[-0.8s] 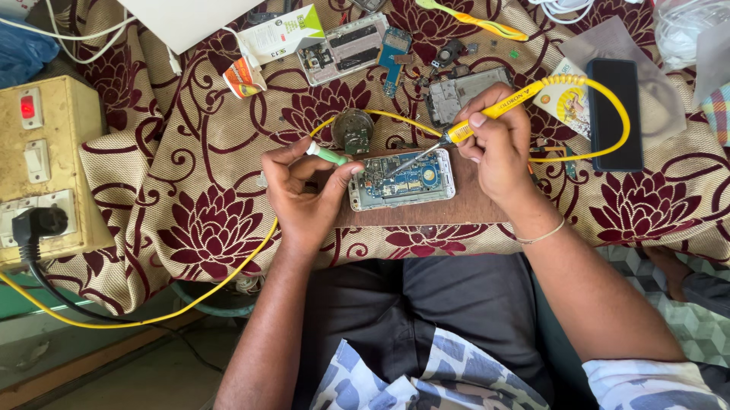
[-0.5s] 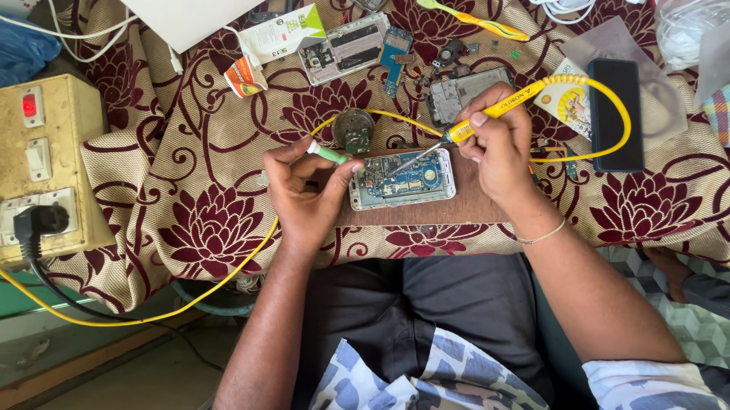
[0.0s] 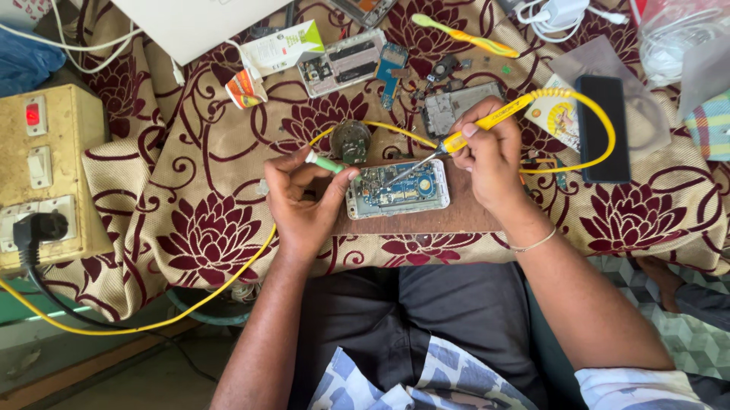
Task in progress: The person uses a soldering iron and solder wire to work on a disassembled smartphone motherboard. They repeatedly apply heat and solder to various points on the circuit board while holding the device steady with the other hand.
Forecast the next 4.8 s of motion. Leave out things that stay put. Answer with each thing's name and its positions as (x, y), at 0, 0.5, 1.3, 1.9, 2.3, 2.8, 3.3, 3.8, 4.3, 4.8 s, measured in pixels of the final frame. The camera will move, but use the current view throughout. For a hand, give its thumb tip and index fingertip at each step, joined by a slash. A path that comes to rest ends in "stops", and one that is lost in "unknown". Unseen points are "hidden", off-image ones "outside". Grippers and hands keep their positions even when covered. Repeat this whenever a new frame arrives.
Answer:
yellow soldering iron: (477, 128) (466, 150) (464, 144) (463, 151) (462, 150) (460, 150) (457, 152) (457, 150) (442, 137) (457, 149)
small green screwdriver: (328, 165) (326, 168) (321, 167) (322, 169) (322, 167) (322, 169) (322, 170) (319, 168) (295, 159) (316, 167)
left hand: (349, 175)/(304, 157) (340, 179)/(298, 163) (340, 178)/(299, 163) (341, 176)/(296, 162) (339, 175)/(296, 158) (341, 175)/(298, 165) (342, 177)/(300, 167) (339, 177)/(297, 161) (320, 166)/(273, 149) (335, 176)/(292, 157)
right hand: (463, 120)/(464, 123) (436, 145)/(441, 140) (436, 145)/(442, 145) (437, 146)/(440, 145) (440, 144)/(442, 145) (441, 143)/(442, 142) (439, 146)/(439, 145) (436, 146)/(438, 145) (415, 147)/(418, 145) (430, 142)/(437, 141)

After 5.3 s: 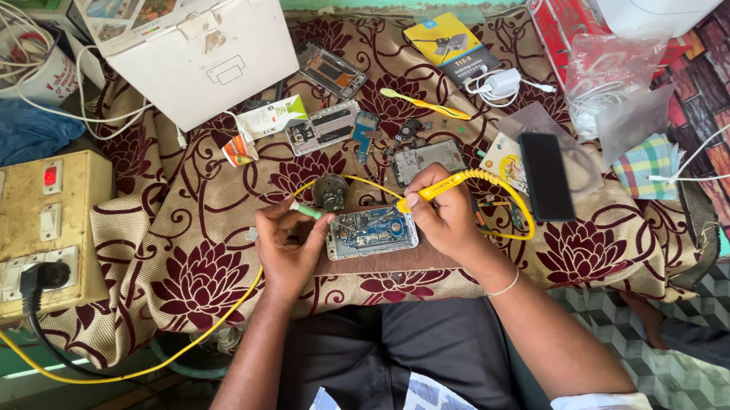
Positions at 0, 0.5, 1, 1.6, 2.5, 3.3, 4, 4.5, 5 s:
small green screwdriver: (310, 212) (311, 211) (311, 212) (313, 212) (340, 215) stops
left hand: (328, 220)/(290, 203) (328, 219)/(290, 208) (328, 220)/(291, 204) (330, 220)/(291, 205) (351, 226)/(330, 209) stops

